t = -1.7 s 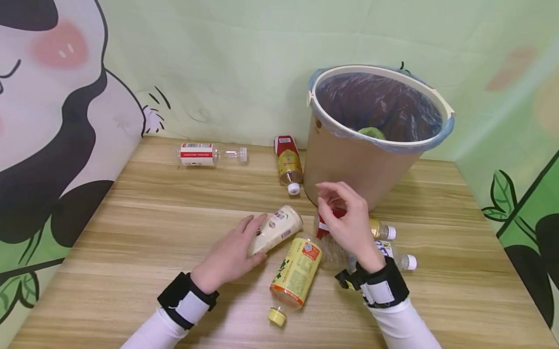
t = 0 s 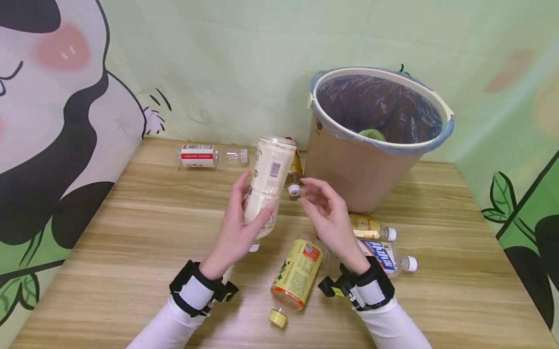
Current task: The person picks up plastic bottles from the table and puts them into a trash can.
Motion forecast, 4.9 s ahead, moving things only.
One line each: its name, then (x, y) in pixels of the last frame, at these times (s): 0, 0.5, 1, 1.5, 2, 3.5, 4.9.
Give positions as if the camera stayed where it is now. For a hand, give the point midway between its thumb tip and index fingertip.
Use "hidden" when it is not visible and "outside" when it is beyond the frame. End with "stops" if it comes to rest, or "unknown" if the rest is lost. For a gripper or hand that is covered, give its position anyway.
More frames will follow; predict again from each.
cream-labeled bottle: (268, 187) (275, 187) (282, 186) (287, 190) (297, 185) (381, 82) (374, 134)
left hand: (260, 188) (267, 187) (272, 189) (273, 194) (269, 193) (265, 197) (265, 198)
right hand: (296, 190) (290, 187) (289, 185) (288, 189) (297, 183) (371, 93) (367, 131)

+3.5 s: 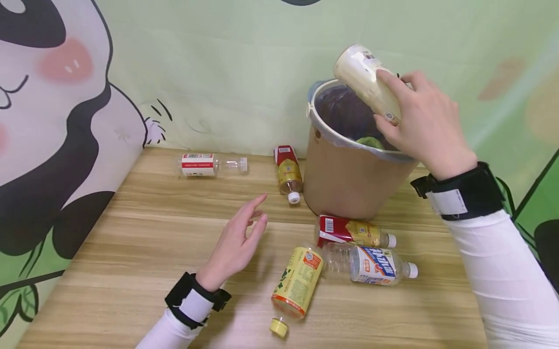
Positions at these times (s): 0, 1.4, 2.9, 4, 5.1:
cream-labeled bottle: (377, 90) (371, 140) stops
red and gold bottle: (289, 173) (289, 173) (290, 172) (286, 172) (277, 189)
left hand: (265, 204) (265, 205) (282, 169) (287, 179) (282, 184)
right hand: (368, 101) (364, 139) (320, 188) (319, 190) (316, 192)

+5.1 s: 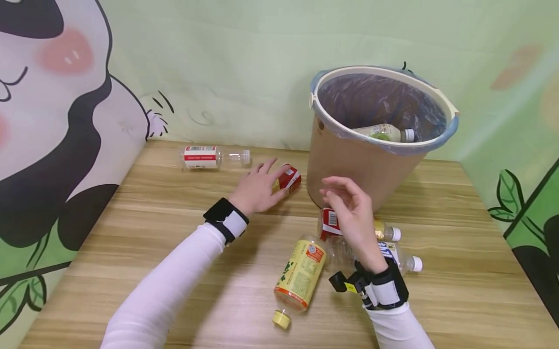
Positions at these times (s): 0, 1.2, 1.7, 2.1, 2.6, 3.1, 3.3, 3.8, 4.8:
red and gold bottle: (279, 183) (282, 185) (290, 192) (297, 191) (302, 195) (307, 197) (312, 193) (328, 166) (386, 80)
left hand: (285, 178) (281, 170) (277, 173) (283, 176) (286, 183) (276, 184) (270, 182) (267, 182) (268, 186)
right hand: (319, 186) (318, 186) (308, 183) (302, 180) (296, 183) (299, 185) (301, 184) (312, 161) (368, 74)

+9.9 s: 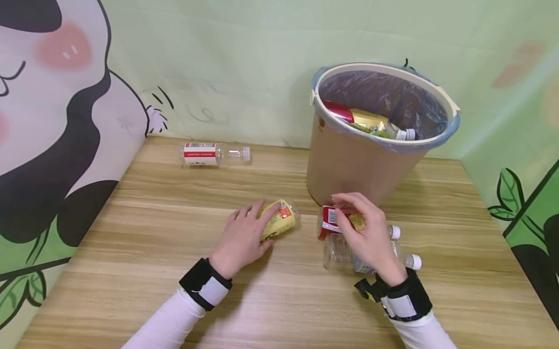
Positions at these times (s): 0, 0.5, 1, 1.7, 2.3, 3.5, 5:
yellow bottle with yellow cap: (266, 224) (268, 220) (278, 202) (292, 189) (303, 190) (308, 192) (396, 66)
left hand: (274, 219) (274, 216) (276, 196) (284, 182) (285, 186) (273, 188) (275, 193)
right hand: (326, 203) (326, 203) (317, 198) (306, 184) (307, 183) (302, 188) (383, 73)

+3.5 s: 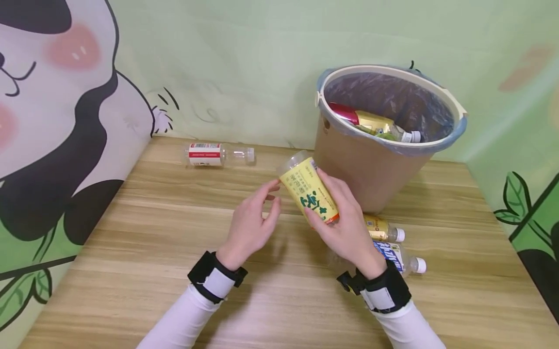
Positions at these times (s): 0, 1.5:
yellow bottle with yellow cap: (313, 194) (402, 68)
right hand: (307, 190) (389, 76)

